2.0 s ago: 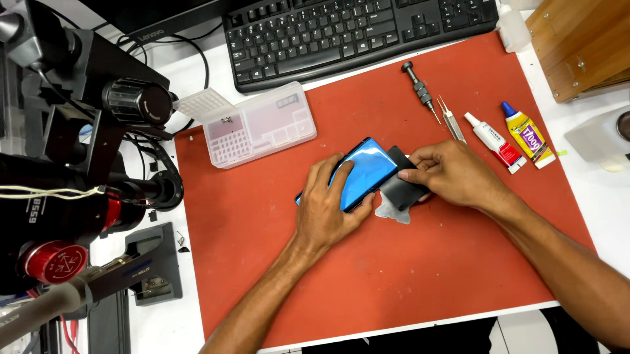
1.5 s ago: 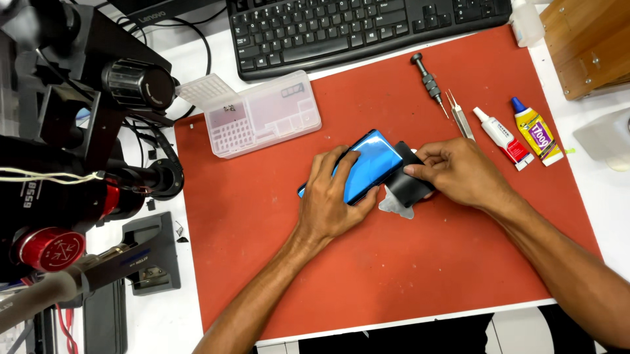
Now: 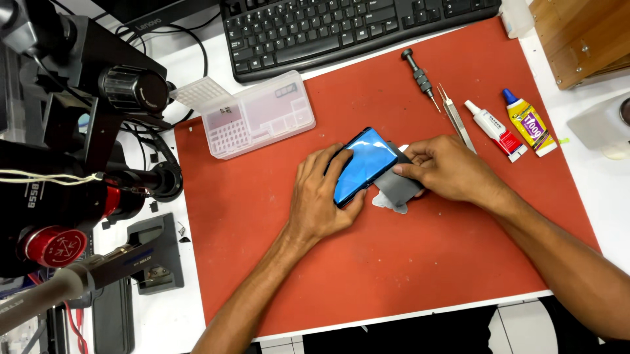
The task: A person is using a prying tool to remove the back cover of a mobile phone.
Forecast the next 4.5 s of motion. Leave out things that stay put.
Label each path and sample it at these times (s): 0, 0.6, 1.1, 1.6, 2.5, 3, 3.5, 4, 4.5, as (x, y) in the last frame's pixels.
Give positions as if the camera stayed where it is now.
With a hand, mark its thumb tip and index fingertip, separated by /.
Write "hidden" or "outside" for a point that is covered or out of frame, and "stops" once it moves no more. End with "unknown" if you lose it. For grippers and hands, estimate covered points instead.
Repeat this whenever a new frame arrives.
blue smartphone: (352, 170) (352, 170) (352, 169) (351, 168) (351, 170) (360, 159) (365, 162) stops
black flexible prying card: (399, 180) (399, 183) (395, 186) (396, 189) (393, 190) (406, 169) stops
left hand: (364, 192)/(353, 151) (363, 190)/(357, 150) (364, 190)/(356, 149) (363, 190)/(352, 153) (360, 191)/(352, 155) (372, 186)/(358, 153) (379, 181)/(362, 146) (378, 184)/(370, 144) (376, 193)/(365, 141)
right hand: (406, 171)/(406, 174) (403, 173)/(404, 179) (400, 174)/(400, 178) (405, 175)/(406, 179) (399, 175)/(403, 183) (398, 171)/(408, 155) (402, 158)/(407, 141) (405, 167)/(408, 155) (406, 167)/(407, 161)

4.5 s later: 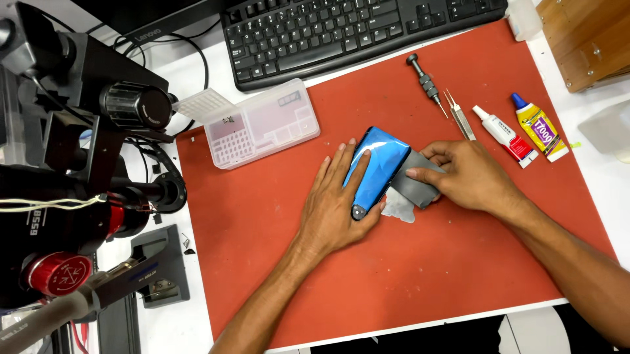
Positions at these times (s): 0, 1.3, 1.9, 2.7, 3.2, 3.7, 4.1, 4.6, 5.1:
right hand: (413, 177)/(414, 170) (415, 176)/(416, 180) (405, 172)/(406, 175) (408, 174)/(409, 180) (410, 181)/(409, 186) (407, 181)/(405, 187) (404, 179)/(400, 185) (410, 186)/(409, 178) (410, 185)/(410, 182)

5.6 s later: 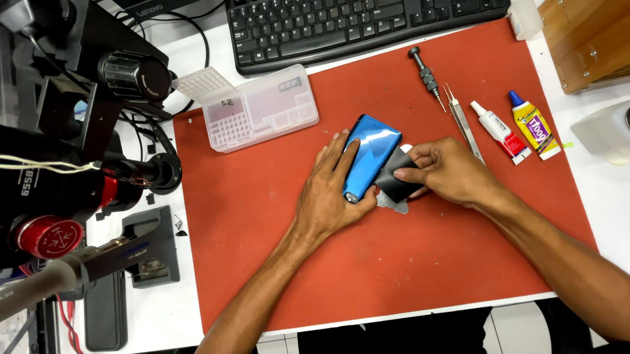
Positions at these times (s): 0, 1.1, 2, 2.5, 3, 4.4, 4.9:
black flexible prying card: (400, 175) (398, 183) (394, 185) (400, 182) (410, 177) (407, 179) (414, 170)
left hand: (374, 188)/(359, 137) (368, 196)/(359, 142) (367, 199)/(358, 141) (372, 212)/(360, 156) (381, 198)/(356, 152) (381, 194)/(354, 151) (395, 212)/(365, 143)
right hand: (397, 174)/(397, 173) (394, 181)/(394, 182) (389, 180)/(388, 181) (395, 178)/(393, 174) (406, 177)/(402, 180) (403, 179)/(402, 185) (403, 165)/(408, 154)

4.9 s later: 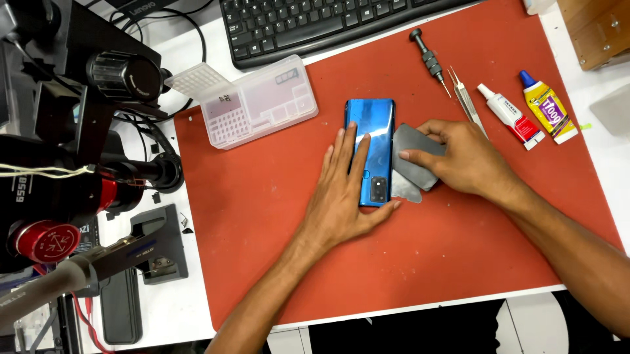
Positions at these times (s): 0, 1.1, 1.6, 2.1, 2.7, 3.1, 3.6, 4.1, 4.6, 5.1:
blue smartphone: (369, 152) (370, 154) (364, 169) (364, 170) hidden hidden hidden (364, 168) stops
black flexible prying card: (417, 157) (418, 158) (410, 165) stops
left hand: (398, 202)/(365, 131) (388, 147)/(402, 108) (375, 150)/(378, 119) (386, 180)/(379, 125) unknown
right hand: (406, 152)/(411, 141) (406, 152)/(405, 148) (397, 161)/(396, 153) (399, 163)/(400, 157) (399, 165)/(400, 159) (400, 166)/(401, 162) (404, 165)/(401, 165) (402, 166)/(399, 165) (402, 162)/(398, 162) (407, 167)/(402, 168)

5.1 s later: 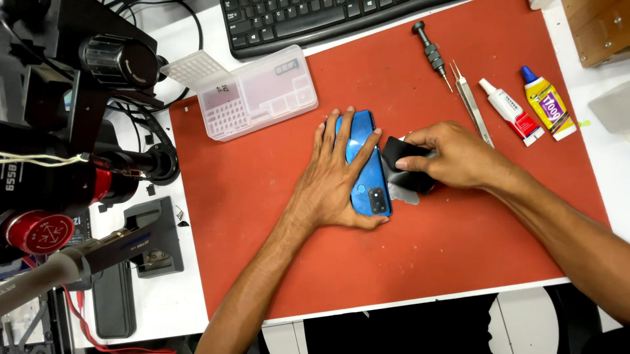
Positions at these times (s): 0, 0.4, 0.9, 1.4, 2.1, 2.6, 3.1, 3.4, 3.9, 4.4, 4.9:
right hand: (407, 163)/(402, 163) (398, 159)/(394, 160) (406, 165)/(399, 165) (408, 168)/(399, 166) (401, 167)/(399, 170) (403, 170)/(398, 173) (404, 166)/(400, 171) (409, 168)/(403, 173) (397, 165)/(397, 173) (406, 171)/(405, 179) (400, 165)/(398, 176)

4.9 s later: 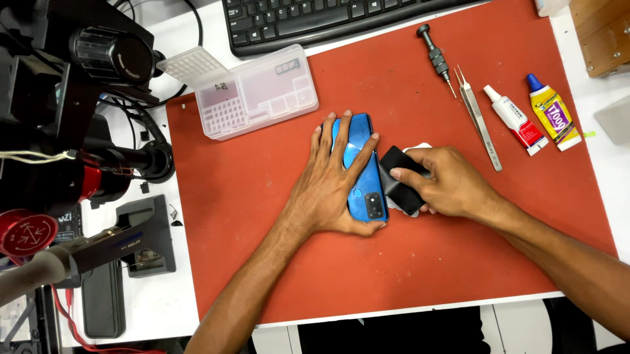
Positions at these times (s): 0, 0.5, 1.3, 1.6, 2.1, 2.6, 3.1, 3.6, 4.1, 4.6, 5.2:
left hand: (384, 228)/(379, 133) (384, 229)/(377, 134) (385, 226)/(376, 135) (388, 227)/(375, 132) (393, 221)/(379, 135) (392, 221)/(378, 143) (390, 221)/(378, 150) (389, 222)/(377, 154) stops
right hand: (399, 172)/(396, 183) (402, 181)/(405, 191) (391, 178)/(399, 184) (379, 171)/(395, 166) (391, 167)/(397, 169) (396, 176)/(393, 175) (391, 171)/(386, 172) (386, 171)/(383, 174) (390, 173)/(383, 175) stops

